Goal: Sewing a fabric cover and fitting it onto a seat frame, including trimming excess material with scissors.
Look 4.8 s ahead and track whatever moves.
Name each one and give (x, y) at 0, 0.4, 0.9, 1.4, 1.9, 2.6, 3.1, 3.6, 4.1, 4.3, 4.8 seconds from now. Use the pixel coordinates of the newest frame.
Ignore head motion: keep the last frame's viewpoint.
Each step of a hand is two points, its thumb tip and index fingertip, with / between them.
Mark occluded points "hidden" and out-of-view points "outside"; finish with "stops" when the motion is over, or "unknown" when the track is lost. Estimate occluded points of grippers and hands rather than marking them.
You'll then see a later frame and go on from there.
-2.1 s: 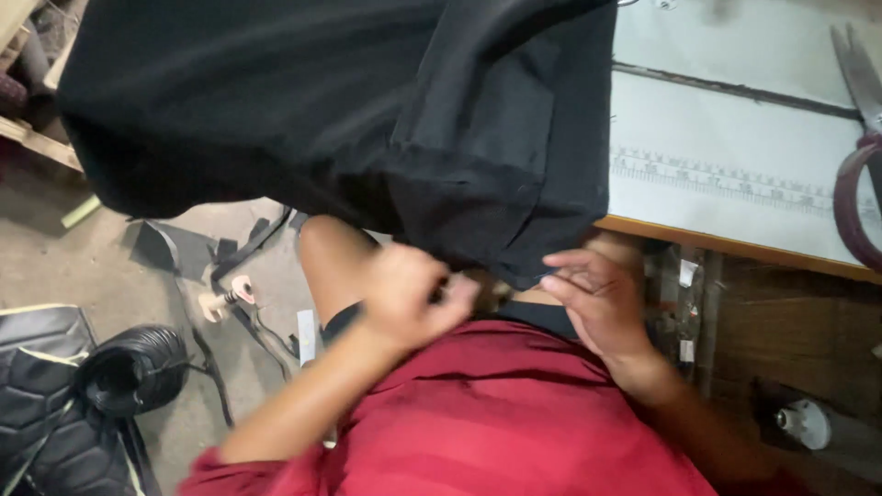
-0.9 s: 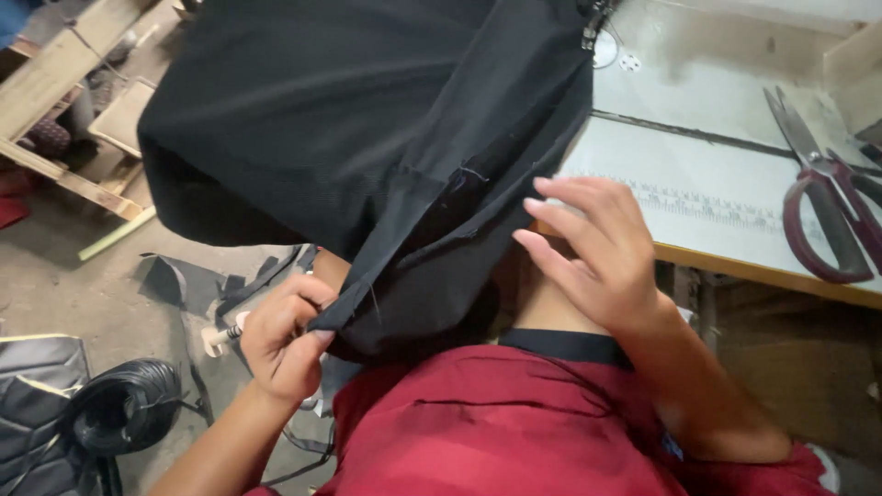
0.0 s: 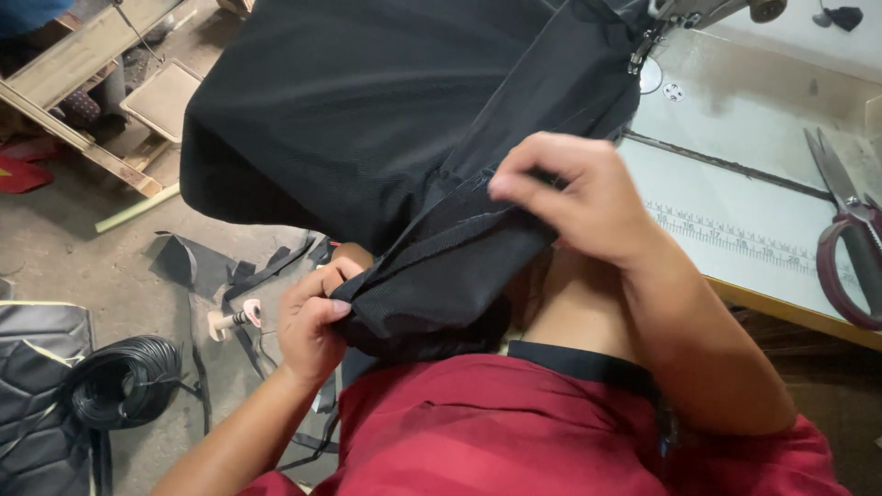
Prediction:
black fabric cover: (420, 145) (416, 142) (412, 130) (405, 132) (402, 109) (411, 101) (410, 105) (413, 101) (432, 116) (433, 127) (423, 109)
left hand: (346, 306)/(332, 317) (346, 303)/(332, 313) (329, 277)/(328, 283) (350, 271)/(329, 248) (488, 200)/(469, 194) (497, 197)/(494, 186) (504, 195)/(480, 181) (512, 199)/(493, 173) (402, 137)/(353, 109) (353, 114)/(289, 89) outside
right hand: (494, 181)/(497, 186) (497, 180)/(500, 183) (580, 169)/(586, 131) (500, 195)/(503, 181) (507, 198)/(511, 190) (515, 182)/(517, 173) (520, 190)/(523, 187) (525, 181)/(520, 166) (584, 240)/(586, 238) (630, 277)/(626, 272) (594, 281)/(585, 269)

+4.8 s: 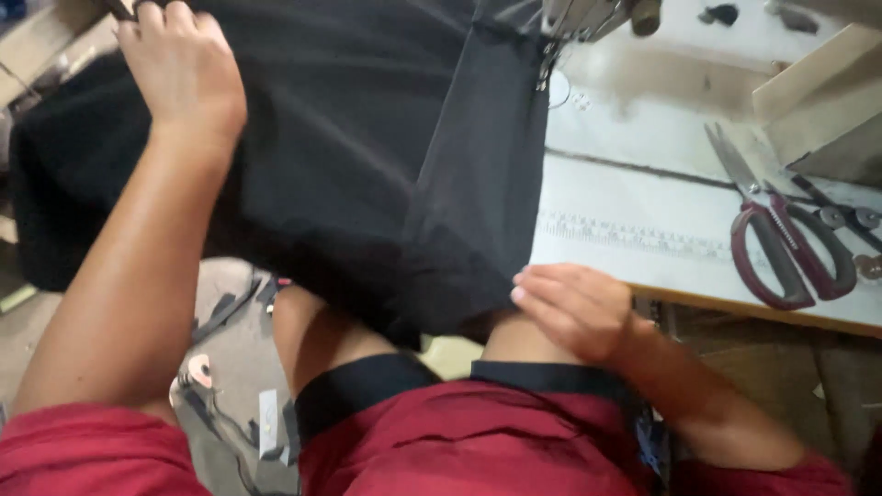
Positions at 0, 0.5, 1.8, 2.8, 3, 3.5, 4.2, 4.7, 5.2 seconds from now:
black fabric cover: (331, 152) (325, 109) (365, 99) (343, 107) (348, 104) (344, 120) (343, 131) (346, 121) (340, 83)
left hand: (213, 34)/(206, 30) (436, 149)/(437, 126) (516, 262)/(500, 258) (480, 234)/(480, 215) (487, 247)/(492, 224) (531, 287)/(534, 276) (518, 297)/(526, 286) (520, 295)/(522, 277) (509, 131)/(499, 70)
right hand: (527, 307)/(518, 295) (533, 306)/(518, 287) (539, 255)/(521, 249) (532, 159)/(539, 144) (541, 138)/(549, 144) (547, 160)/(552, 163) (552, 276)/(538, 268) (541, 298)/(533, 284) (538, 289)/(531, 277)

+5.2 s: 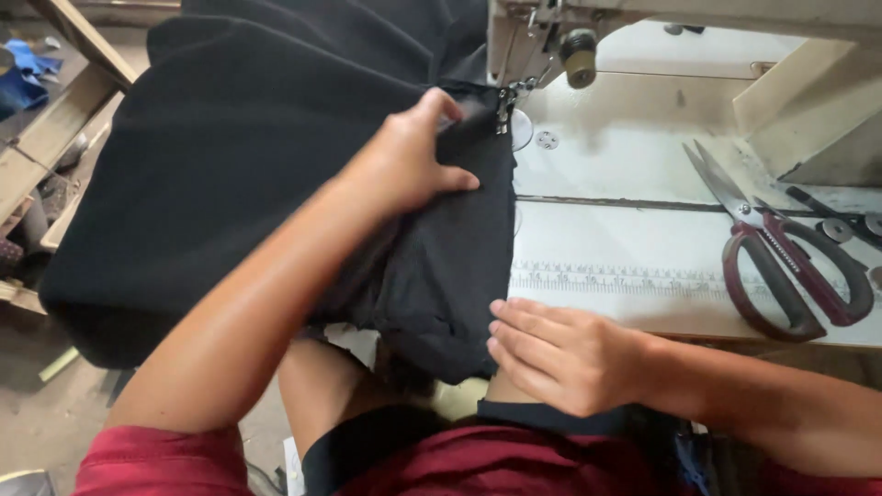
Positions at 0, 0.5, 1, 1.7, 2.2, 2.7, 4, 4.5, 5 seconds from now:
black fabric cover: (283, 172) (299, 146) (316, 137) (324, 98) (309, 169) (304, 143) (304, 149) (312, 200) (328, 215)
left hand: (471, 181)/(453, 123) (502, 245)/(501, 184) (516, 254)/(515, 176) (501, 185)/(473, 115) (490, 235)/(484, 211) (491, 243)/(501, 220) (480, 179)/(491, 149) (204, 164)/(143, 121) unknown
right hand: (500, 361)/(496, 346) (530, 366)/(510, 352) (526, 335)/(522, 321) (510, 245)/(499, 240) (506, 235)/(500, 230) (586, 27)/(532, 45) (488, 29)/(508, 33) (570, 368)/(552, 371) (542, 399)/(528, 374)

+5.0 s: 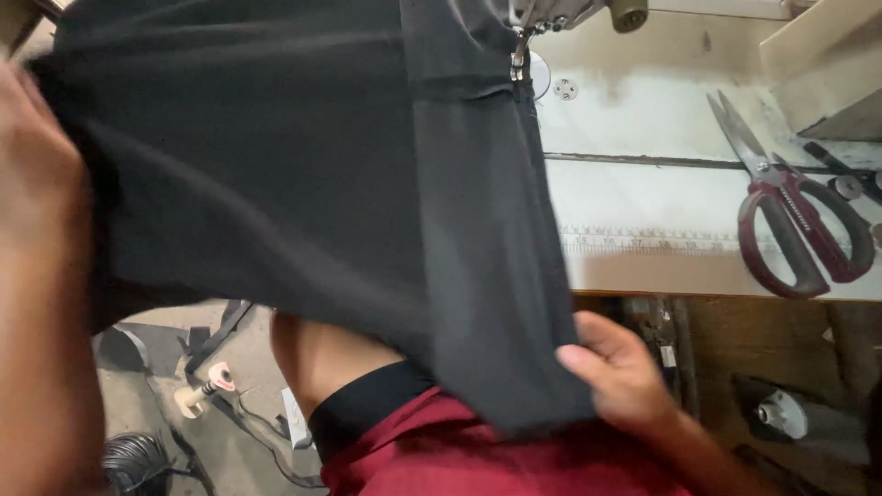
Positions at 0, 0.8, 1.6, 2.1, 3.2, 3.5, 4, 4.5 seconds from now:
black fabric cover: (324, 172) (269, 119) (279, 110) (286, 107) (304, 84) (313, 87) (311, 71) (295, 100)
right hand: (551, 353)/(536, 330) (509, 374)/(486, 323) (530, 103)/(532, 104) (529, 146)/(528, 145) (535, 206)/(530, 192) (537, 186)/(532, 172) (525, 163)/(526, 150) (539, 212)/(522, 198)

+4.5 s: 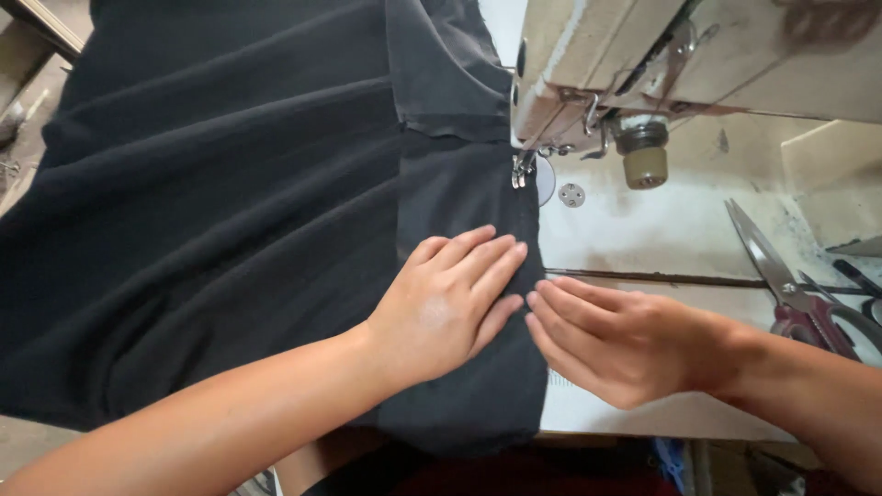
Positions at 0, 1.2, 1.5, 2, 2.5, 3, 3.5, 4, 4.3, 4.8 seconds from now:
black fabric cover: (283, 220) (282, 219) (274, 215) (278, 211) (279, 202) (256, 213) (271, 202) (284, 188) (291, 183) (294, 182)
maroon-handled scissors: (799, 300) (799, 300) (799, 300) (799, 300) (799, 300) (799, 300) (789, 303) (657, 316) (633, 315) (612, 305)
left hand: (518, 304)/(521, 256) (512, 241)/(488, 250) (537, 231)/(510, 241) (522, 211)/(507, 223) (519, 235)/(509, 228) (518, 258)/(548, 222) (509, 213)/(530, 205) (512, 204)/(512, 206) (509, 203)/(513, 203) (510, 203)/(515, 199)
right hand: (546, 349)/(528, 329) (525, 278)/(534, 246) (526, 249)/(534, 230) (535, 226)/(533, 224) (541, 229)/(543, 226) (714, 313)/(716, 285) (802, 368)/(793, 277) (659, 271)/(596, 333) (640, 279)/(581, 344) (623, 264)/(558, 320)

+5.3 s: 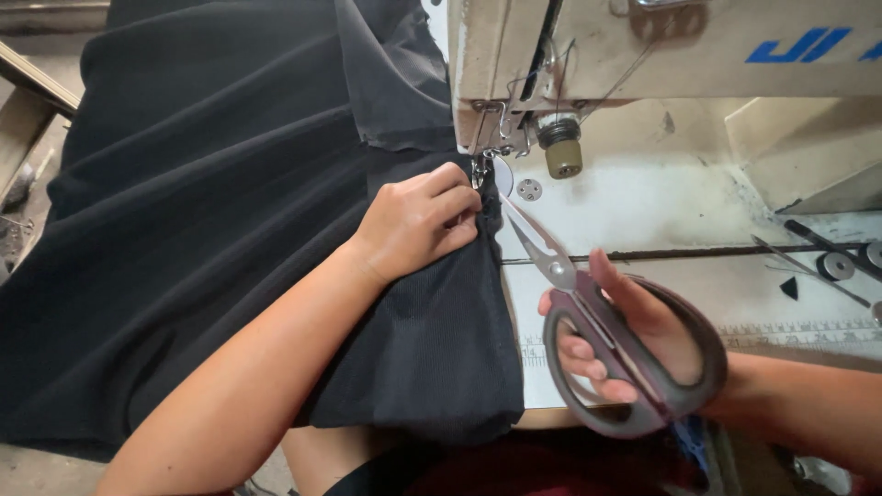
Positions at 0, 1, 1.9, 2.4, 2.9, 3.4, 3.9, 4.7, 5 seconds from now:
black fabric cover: (269, 220) (252, 228) (263, 225) (255, 268) (254, 267) (253, 266) (256, 259) (255, 240) (249, 225)
maroon-handled scissors: (583, 296) (719, 239) (719, 239) (735, 231) (745, 226) (635, 330) (592, 343) (703, 246) (703, 246)
left hand: (471, 213)/(476, 208) (484, 221)/(479, 214) (470, 228)/(459, 236) (465, 244)/(457, 228) unknown
right hand: (598, 262)/(541, 317) (500, 232)/(501, 214) (486, 246)/(484, 234) (499, 241)/(503, 234) (770, 270)/(770, 216) (642, 296)/(598, 332) (604, 294)/(563, 364) (583, 246)/(583, 229) (492, 255)/(504, 251)

